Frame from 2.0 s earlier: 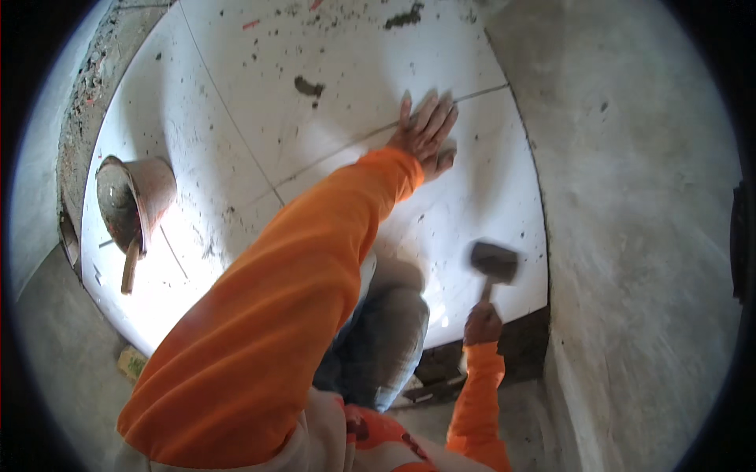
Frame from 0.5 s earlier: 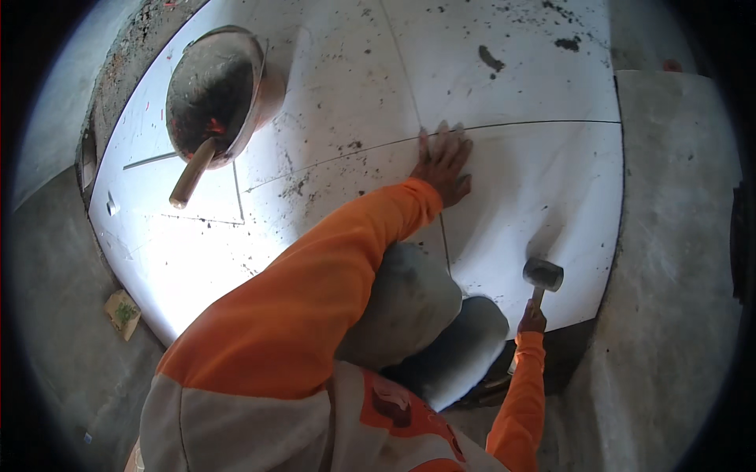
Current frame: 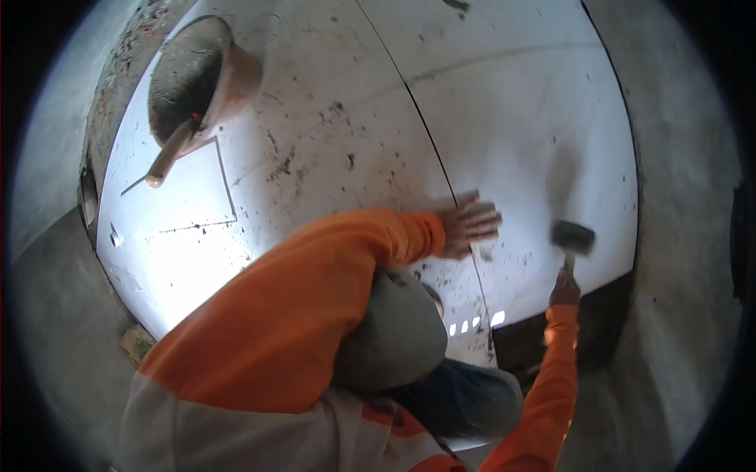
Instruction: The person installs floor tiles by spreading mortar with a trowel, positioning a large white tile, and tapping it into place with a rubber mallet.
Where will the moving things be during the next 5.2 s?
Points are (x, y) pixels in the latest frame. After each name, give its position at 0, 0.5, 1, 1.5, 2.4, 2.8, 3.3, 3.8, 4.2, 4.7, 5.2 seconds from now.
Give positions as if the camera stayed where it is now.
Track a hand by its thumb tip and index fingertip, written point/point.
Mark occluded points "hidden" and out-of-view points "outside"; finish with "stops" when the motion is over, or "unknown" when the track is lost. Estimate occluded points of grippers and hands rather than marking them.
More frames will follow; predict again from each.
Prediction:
rubber mallet with wooden handle: (572, 241) (574, 246) (554, 299) (588, 371) (524, 306) (493, 290) (536, 255) (537, 246) (523, 251) (534, 260) (556, 283)
left hand: (472, 261)/(495, 240) (467, 253)/(492, 231) (447, 277)/(482, 269) (451, 394)/(469, 384) (561, 112)/(562, 94) (558, 130)/(545, 100) (542, 116)/(545, 99) (537, 105)/(543, 91) (541, 107)/(547, 92) (551, 141)/(572, 127) (580, 244)/(592, 250)
right hand: (570, 272)/(576, 285) (577, 282)/(561, 290) (537, 319)/(535, 326) (569, 374)/(551, 373) (507, 332)/(520, 331) (482, 318)/(484, 312) (496, 313)/(503, 306) (483, 305)/(487, 300) (474, 303)/(470, 299) (499, 293)/(498, 290) (507, 308)/(517, 295)

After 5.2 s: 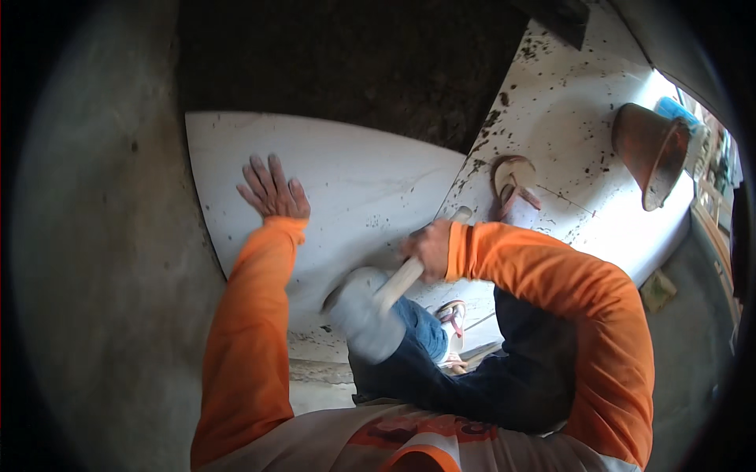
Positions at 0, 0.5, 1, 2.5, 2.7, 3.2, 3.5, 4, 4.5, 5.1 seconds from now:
rubber mallet with wooden handle: (371, 310) (371, 187) (390, 228) (393, 283) (394, 293) (370, 247) (384, 254) (389, 290) (381, 268) (398, 279)
left hand: (297, 187)/(274, 163) (297, 183)/(273, 158) (318, 168)/(295, 142) (356, 179)/(369, 160) (408, 182)/(432, 161) (407, 184)/(429, 162) (413, 181)/(437, 158) (404, 184)/(427, 161) unknown
right hand: (423, 267)/(407, 253) (415, 238)/(425, 236) (376, 265)/(374, 267) (362, 280)/(363, 275) (371, 287)/(372, 284) (356, 283)/(358, 277) (364, 276)/(361, 276) (357, 289)/(359, 284) (373, 285)/(374, 282) (365, 278)/(367, 277)

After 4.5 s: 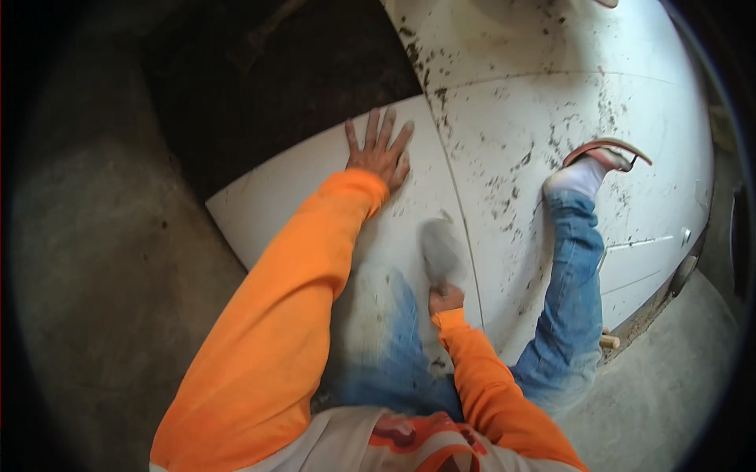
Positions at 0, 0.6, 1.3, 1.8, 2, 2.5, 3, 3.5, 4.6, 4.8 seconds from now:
rubber mallet with wooden handle: (439, 253) (468, 260) (448, 268) (402, 226) (382, 218) (338, 219) (336, 229) (319, 234) (297, 186) (297, 186)
putty knife with wooden handle: (266, 28) (266, 28) (266, 28) (266, 28) (266, 28) (266, 28) (266, 28) (266, 28) (274, 87) (257, 106)
right hand: (440, 275)/(441, 272) (433, 275)/(438, 275) (435, 283)/(436, 280) (430, 254)/(433, 257) (433, 249)/(436, 251) (410, 221)/(411, 223) (398, 231)/(392, 225) (389, 225)/(398, 215) (312, 62)/(317, 49) (288, 94)/(289, 76)

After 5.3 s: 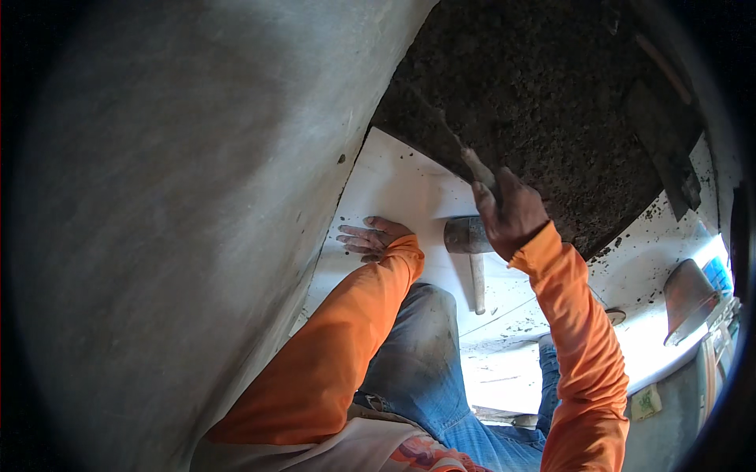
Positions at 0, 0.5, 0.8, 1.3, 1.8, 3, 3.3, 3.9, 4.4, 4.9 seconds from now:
rubber mallet with wooden handle: (469, 241) (469, 241) (469, 241) (469, 241) (469, 241) (456, 308) (463, 269) (473, 275) (466, 311) (448, 292)
putty knife with wooden handle: (458, 144) (445, 171) (550, 253) (624, 234) (620, 150) stops
left hand: (366, 219)/(341, 231) (362, 220)/(340, 228) (358, 221)/(340, 224) (348, 225)/(340, 222) (344, 242)/(337, 230) (367, 229)/(357, 215) (373, 235)/(361, 217) (362, 228)/(350, 215) (361, 243)/(349, 227) (350, 238)/(341, 231)
right hand: (479, 186)/(491, 180) (475, 209)/(481, 201) (560, 287)/(566, 272) (642, 250)/(641, 243) (567, 233)/(589, 223) (442, 312)/(447, 303) (450, 298)/(453, 292) (446, 306)/(446, 301) (459, 308)/(462, 302) (457, 310)/(463, 303)

